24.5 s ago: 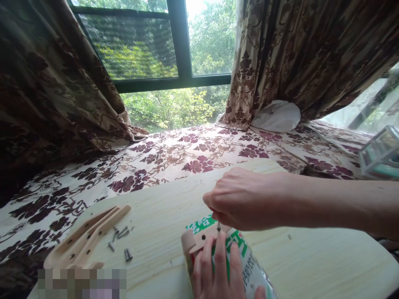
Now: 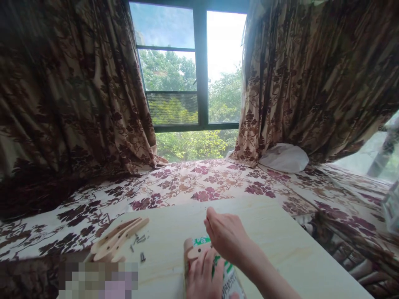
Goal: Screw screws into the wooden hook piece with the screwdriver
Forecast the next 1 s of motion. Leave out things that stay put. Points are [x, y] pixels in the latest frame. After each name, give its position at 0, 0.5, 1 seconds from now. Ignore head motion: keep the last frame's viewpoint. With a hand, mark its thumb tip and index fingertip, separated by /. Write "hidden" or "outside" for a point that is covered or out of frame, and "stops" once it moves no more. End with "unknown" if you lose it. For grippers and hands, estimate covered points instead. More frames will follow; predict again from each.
right hand: [210, 220]/[210, 224] [210, 223]/[212, 229] [212, 226]/[215, 232]

